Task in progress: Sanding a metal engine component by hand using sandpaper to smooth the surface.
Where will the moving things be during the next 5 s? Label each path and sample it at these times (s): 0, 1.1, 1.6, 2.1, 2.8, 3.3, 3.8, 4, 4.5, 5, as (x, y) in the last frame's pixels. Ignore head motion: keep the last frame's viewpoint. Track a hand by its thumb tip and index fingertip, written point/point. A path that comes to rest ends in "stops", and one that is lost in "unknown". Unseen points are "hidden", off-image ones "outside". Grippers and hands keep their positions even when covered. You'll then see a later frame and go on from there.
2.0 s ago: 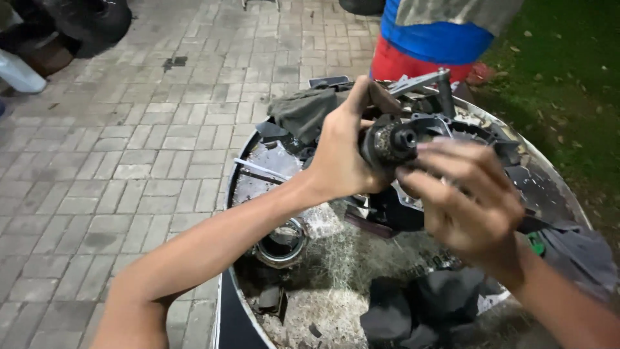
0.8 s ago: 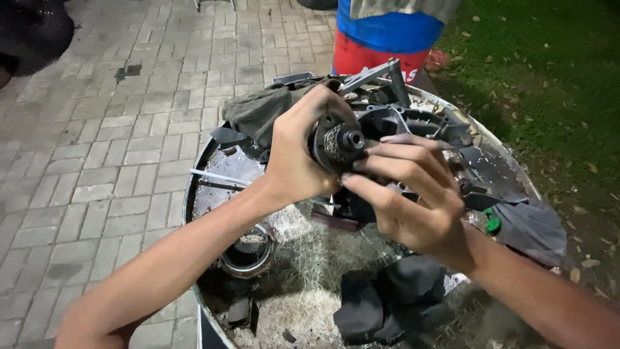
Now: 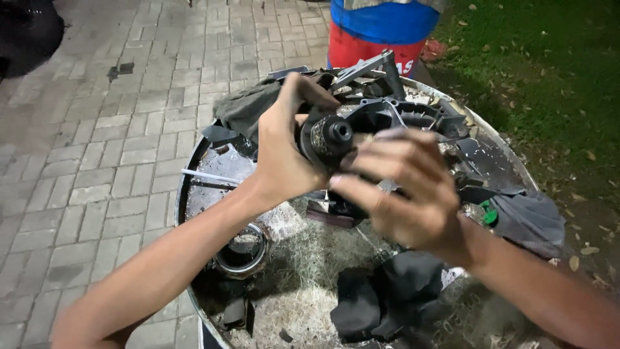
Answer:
dark cylindrical flanged engine component: (326, 139) (328, 138) (328, 137) (328, 134) (325, 133) (329, 134) (323, 134) (316, 127) (324, 141) (324, 135)
small piece of sandpaper: (359, 142) (366, 128) (366, 125) (367, 127) (367, 123) (367, 123) (373, 128) (374, 130) (368, 119) (360, 132)
left hand: (345, 150)/(324, 107) (344, 153)/(336, 111) (346, 154)/(351, 111) (338, 148)/(315, 99) (343, 148)/(310, 89) (344, 153)/(325, 99) (348, 140)/(335, 107) (348, 141)/(338, 114) (349, 143)/(334, 121) (337, 144)/(332, 117)
right hand: (354, 177)/(338, 180) (357, 161)/(354, 161) (360, 159)/(353, 157) (360, 160)/(351, 159) (361, 153)/(358, 155) (363, 165)/(352, 164) (379, 133)/(370, 133) (382, 139)/(381, 138) (370, 149)/(361, 148) (360, 174)/(339, 172)

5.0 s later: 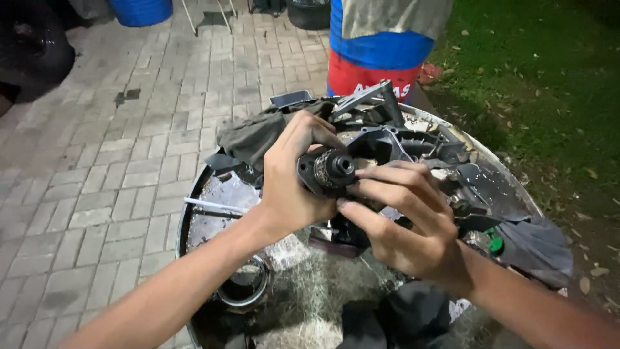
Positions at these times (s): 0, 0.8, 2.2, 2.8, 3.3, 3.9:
left hand: (340, 178)/(334, 153) (345, 184)/(339, 162) (343, 186)/(332, 129) (348, 179)/(315, 148) (352, 183)/(324, 145) (346, 187)/(348, 136)
right hand: (363, 210)/(342, 208) (347, 219)/(344, 214) (359, 199)/(358, 197) (357, 215)/(347, 213) (362, 220)/(343, 214) (364, 193)/(359, 193)

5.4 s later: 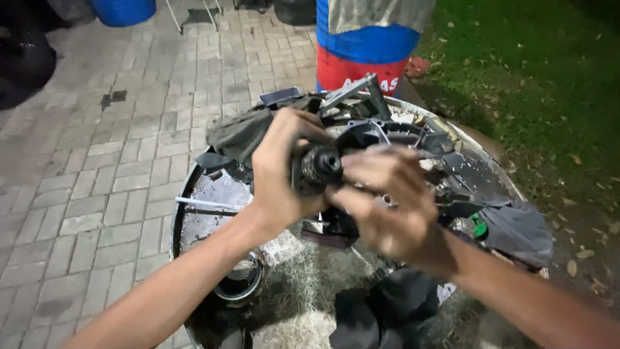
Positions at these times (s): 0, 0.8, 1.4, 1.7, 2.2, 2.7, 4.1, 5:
left hand: (329, 173)/(322, 143) (340, 174)/(306, 139) (326, 168)/(296, 137) (330, 166)/(326, 139) (330, 156)/(328, 144) (332, 162)/(324, 145) (337, 170)/(309, 136) (328, 170)/(300, 135)
right hand: (345, 191)/(338, 193) (340, 205)/(333, 203) (347, 180)/(346, 181) (340, 211)/(331, 211) (349, 211)/(326, 207) (342, 211)/(326, 206) (352, 182)/(345, 191) (344, 178)/(345, 182)

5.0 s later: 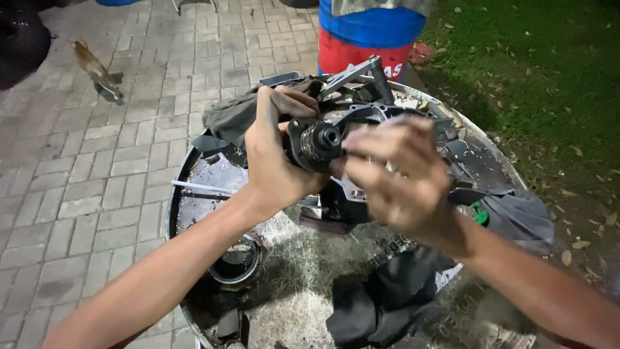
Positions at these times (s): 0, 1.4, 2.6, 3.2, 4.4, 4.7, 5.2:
small piece of sandpaper: (356, 132) hidden (351, 147) (356, 134) (352, 145) (355, 136) (357, 133)
left hand: (330, 152)/(301, 114) (327, 142)/(330, 96) (332, 148)/(316, 120) (329, 153)/(319, 119) (333, 155)/(312, 117) (330, 146)/(323, 110) (330, 153)/(334, 89)
right hand: (347, 161)/(348, 165) (332, 203)/(323, 196) (341, 183)/(328, 184) (342, 161)/(348, 168) (341, 178)/(335, 185) (342, 164)/(346, 163) (349, 163)/(348, 165)

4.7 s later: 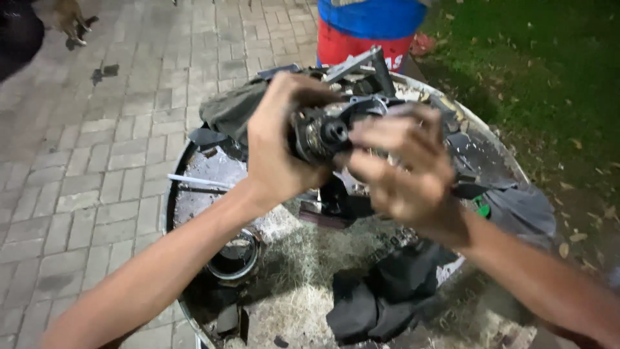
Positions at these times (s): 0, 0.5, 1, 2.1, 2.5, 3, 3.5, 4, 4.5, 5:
dark cylindrical flanged engine component: (321, 136) (324, 133) (319, 133) (320, 135) (317, 134) (314, 131) (315, 131) (319, 135) (316, 132) (308, 124)
small piece of sandpaper: (359, 126) (362, 123) (357, 125) (357, 130) (355, 129) (359, 136) (358, 131) (356, 125) (352, 124) (344, 114)
left hand: (333, 137)/(327, 99) (333, 144)/(339, 76) (332, 134)/(335, 94) (326, 145)/(320, 111) (332, 141)/(316, 105) (334, 133)/(316, 100) (330, 139)/(317, 101) (331, 142)/(326, 103) (326, 146)/(318, 104) (323, 130)/(311, 99)
right hand: (346, 155)/(350, 155) (353, 154)/(352, 156) (345, 161)/(346, 157) (354, 163)/(341, 166) (349, 160)/(341, 163) (369, 163)/(364, 159) (351, 160)/(351, 160) (352, 160)/(342, 162) (340, 163)/(338, 164) (337, 159)/(329, 151)

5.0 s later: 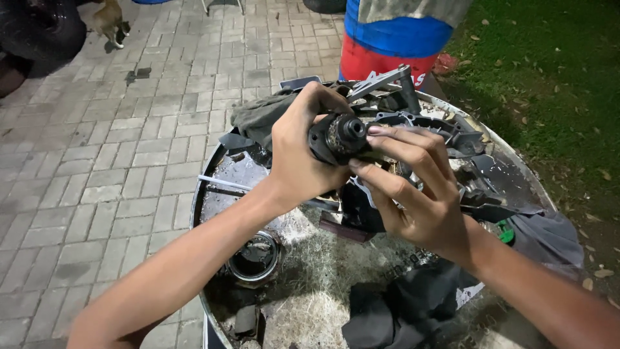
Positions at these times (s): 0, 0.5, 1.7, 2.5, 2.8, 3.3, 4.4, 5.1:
small piece of sandpaper: (374, 131) (373, 131) (372, 130) (371, 131) (370, 142) (367, 147) (367, 147) hidden
left hand: (352, 145)/(343, 115) (349, 145)/(345, 116) (354, 144)/(320, 104) (356, 145)/(316, 104) (358, 144)/(316, 102) (353, 143)/(317, 105) (348, 145)/(313, 112) (361, 142)/(325, 106)

